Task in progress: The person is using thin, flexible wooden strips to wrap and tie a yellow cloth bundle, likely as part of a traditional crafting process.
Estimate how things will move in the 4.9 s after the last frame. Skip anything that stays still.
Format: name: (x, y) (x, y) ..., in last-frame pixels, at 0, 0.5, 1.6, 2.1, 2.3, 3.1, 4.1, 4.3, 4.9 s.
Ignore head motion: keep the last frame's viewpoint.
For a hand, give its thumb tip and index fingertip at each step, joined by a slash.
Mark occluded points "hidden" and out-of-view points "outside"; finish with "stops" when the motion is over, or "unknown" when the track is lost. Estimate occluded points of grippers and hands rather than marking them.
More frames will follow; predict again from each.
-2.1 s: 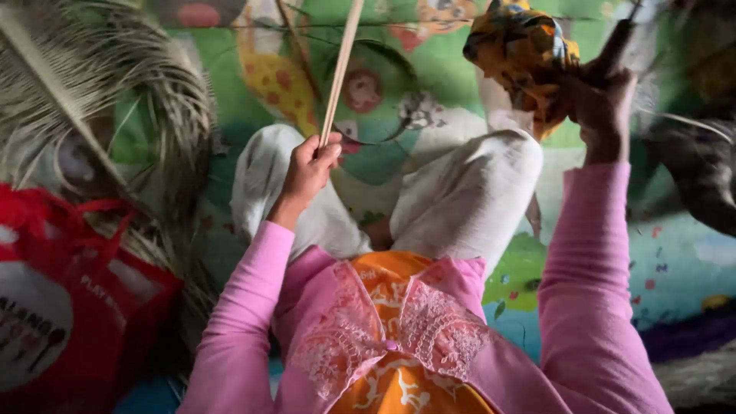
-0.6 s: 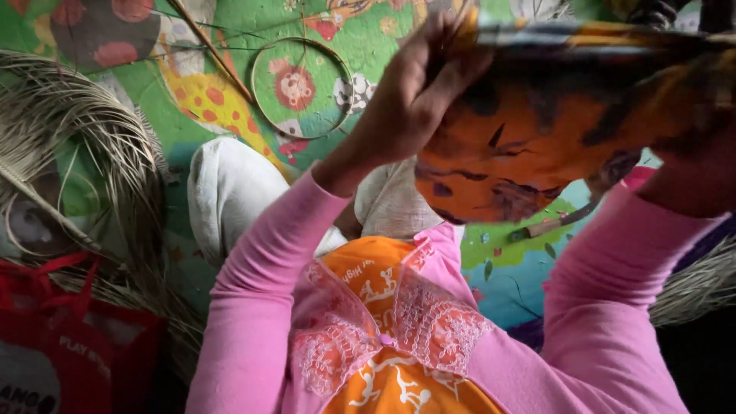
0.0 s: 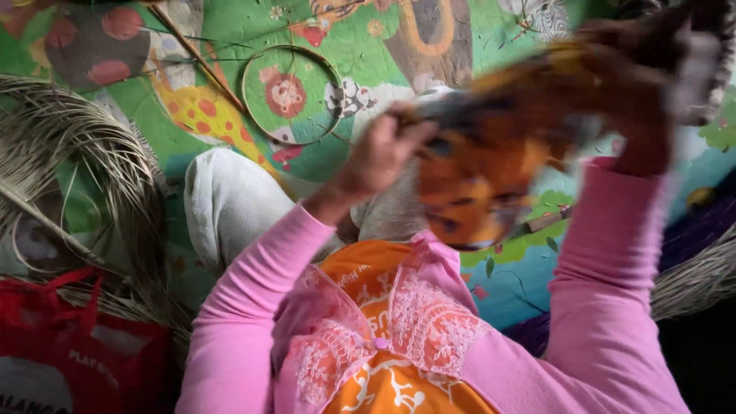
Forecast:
yellow leaf-print cloth: (495, 144) (425, 157) (443, 149) (435, 124) (442, 131) (486, 75) (431, 116) stops
curved knife with dark handle: (679, 34) (496, 134) (547, 141) (655, 73) (583, 104) (687, 50) (487, 118) (484, 100) (414, 80)
flat wooden strip: (380, 55) (365, 67) (414, 46) (353, 39) (368, 58) (334, 39) (361, 87) (372, 97) (351, 141)
left hand: (430, 126)/(427, 128) (365, 134)/(368, 142) (423, 109)/(404, 90) (380, 73)/(372, 62) (391, 117)/(372, 114) (395, 71)/(379, 69) (345, 167)/(353, 172) (338, 180)/(346, 182) (307, 223)/(318, 227)
right hand: (571, 44)/(574, 34) (449, 171)/(477, 168) (497, 183)/(519, 176) (572, 105)/(584, 102) (523, 118)/(538, 114) (567, 70)/(621, 67) (446, 144)/(447, 152) (473, 125)/(462, 126) (407, 87)/(397, 99)

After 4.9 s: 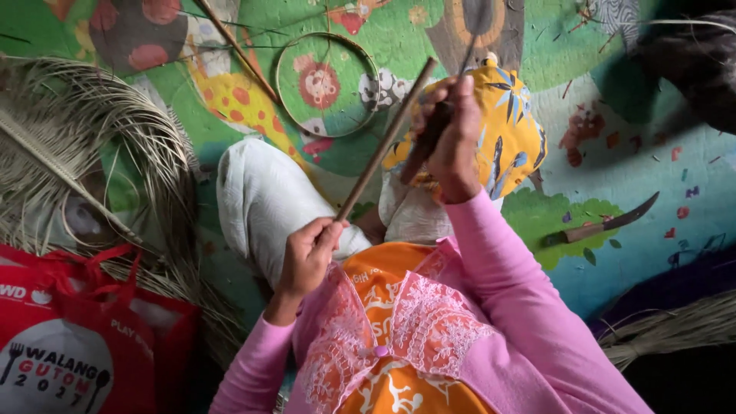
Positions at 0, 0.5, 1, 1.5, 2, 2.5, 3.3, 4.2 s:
curved knife with dark handle: (459, 78) (432, 76) (432, 72) (429, 73) (428, 76) (421, 80) (351, 147) (345, 139)
flat wooden strip: (385, 140) (374, 168) (374, 168) (373, 168) (372, 169) (373, 171) (367, 111) (335, 135)
thin split wooden sliver: hidden hidden hidden hidden hidden hidden (391, 61) (311, 75)
left hand: (335, 223)/(346, 227) (332, 242)/(344, 242) (331, 243)/(344, 243) (331, 243)/(344, 244) (332, 246)/(345, 246) (334, 258)/(335, 230) (350, 210)/(347, 176) (286, 52)/(325, 50)
right hand: (450, 86)/(438, 97) (408, 73)/(416, 96) (405, 71)/(413, 96) (402, 72)/(413, 98) (401, 75)/(412, 99) (402, 79)/(409, 110) (364, 142)/(363, 170) (351, 137)/(351, 177)

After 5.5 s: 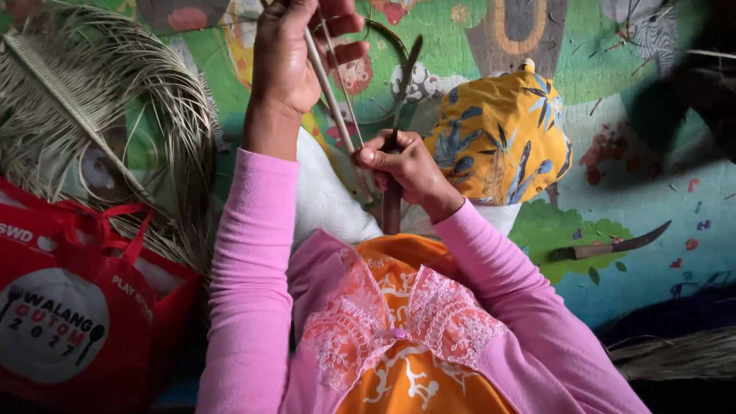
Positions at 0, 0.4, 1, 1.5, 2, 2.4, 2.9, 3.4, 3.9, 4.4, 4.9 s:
curved knife with dark handle: (393, 132) (437, 105) (595, 78) (583, 132) (522, 132) (526, 126) (525, 122) (555, 120) (527, 126) (525, 129) (530, 121)
flat wooden strip: (323, 80) (311, 87) (516, 98) (579, 85) (571, 79) (560, 91) (485, 135) (449, 115) (554, 93) (553, 92) (544, 96)
thin split wooden sliver: (338, 75) (446, 30) stops
left hand: outside (312, 36)/(336, 48) (408, 163)/(415, 174) (491, 140)/(483, 151) (506, 123)/(495, 129) (485, 143)/(479, 142) (407, 189)/(404, 194) (378, 173)/(378, 177) (493, 121)/(498, 117) (477, 127)/(486, 124) (462, 136)/(471, 131)
right hand: (361, 154)/(367, 158) (423, 83)/(436, 70) (579, 47)/(579, 54) (589, 138)/(591, 118) (520, 136)/(545, 146) (528, 131)/(547, 148) (528, 129)/(549, 147) (563, 119)/(553, 139) (532, 128)/(555, 143) (530, 131)/(549, 140) (533, 125)/(551, 139)

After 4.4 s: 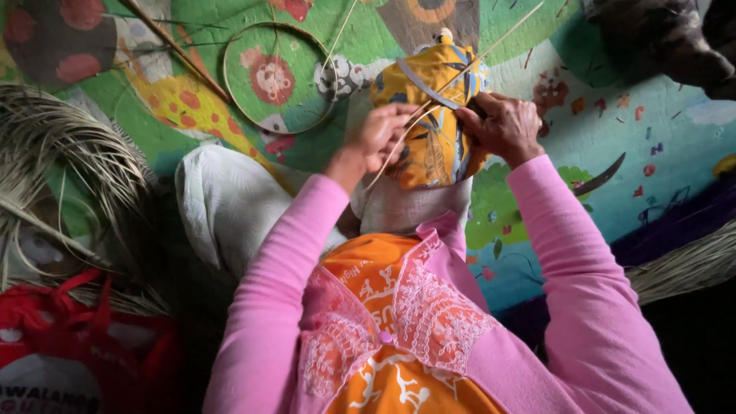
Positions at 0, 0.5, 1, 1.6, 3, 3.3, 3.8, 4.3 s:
curved knife with dark handle: (454, 107) (458, 96) (460, 93) (486, 79) (460, 90) (458, 92) (478, 85) (485, 102)
flat wooden strip: (471, 63) (463, 70) (386, 139) (439, 59) (446, 81) (400, 129) (368, 146) (401, 46)
left hand: (407, 116)/(416, 110) (394, 129)/(402, 121) (317, 199)/(327, 189) (381, 134)/(384, 132) (384, 143)/(389, 148) (333, 201)/(340, 202) (274, 212)/(277, 210) (322, 127)/(323, 112)
right hand: (458, 109)/(480, 112) (461, 101)/(484, 109) (461, 98)/(486, 110) (495, 81)/(500, 95) (462, 98)/(487, 109) (462, 98)/(486, 108) (461, 95)/(465, 89) (453, 103)/(450, 113)

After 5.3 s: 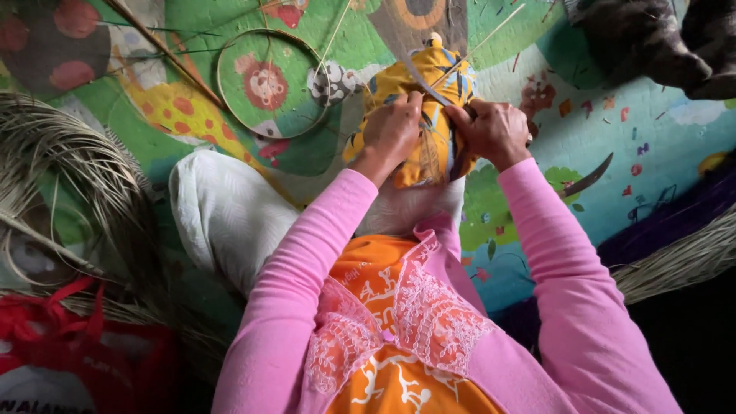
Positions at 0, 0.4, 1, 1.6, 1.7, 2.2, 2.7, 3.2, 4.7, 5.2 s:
flat wooden strip: (466, 55) (446, 71) (380, 139) (465, 62) (468, 61) (434, 94) (348, 140) (466, 62) (455, 69) (422, 103)
left hand: (408, 117)/(413, 107) (388, 132)/(393, 129) (320, 202)/(322, 190) (419, 109)/(432, 101) (422, 105)/(434, 98) (379, 147)/(391, 136) (297, 204)/(304, 189) (424, 114)/(424, 105) (402, 136)/(406, 125) (360, 175)/(369, 166)

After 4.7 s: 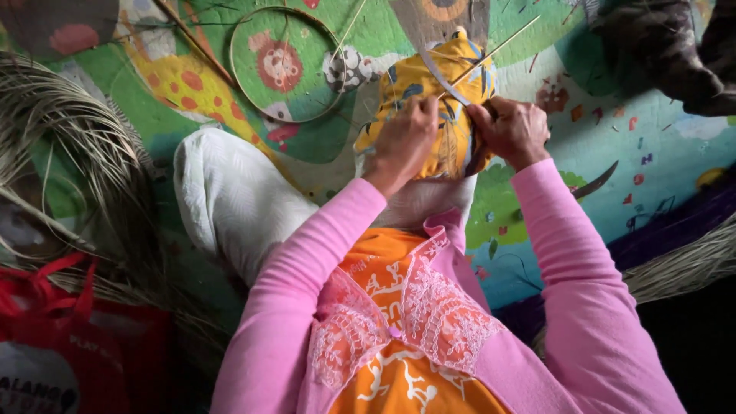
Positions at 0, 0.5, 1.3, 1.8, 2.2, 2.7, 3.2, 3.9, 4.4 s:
curved knife with dark handle: (466, 102) (475, 92) (477, 99) (471, 96) (475, 89) (507, 81) (489, 35) (558, 39) (571, 11)
flat wooden strip: (483, 60) (445, 92) (477, 60) (472, 66) (420, 118) (311, 101) (406, 55) (365, 18) (439, 73)
left hand: (421, 125)/(426, 114) (375, 162)/(386, 154) (422, 121)/(423, 126) (414, 124)/(415, 129) (365, 169)/(369, 172) (287, 177)/(296, 180) (402, 128)/(395, 126) (370, 68)/(358, 74) (362, 136)/(366, 141)
right hand: (470, 105)/(493, 120) (477, 93)/(491, 113) (481, 100)/(503, 117) (474, 97)/(497, 114) (476, 91)/(492, 109) (481, 90)/(505, 106) (488, 41)/(483, 50) (542, 40)/(533, 51) (509, 22)/(526, 19)

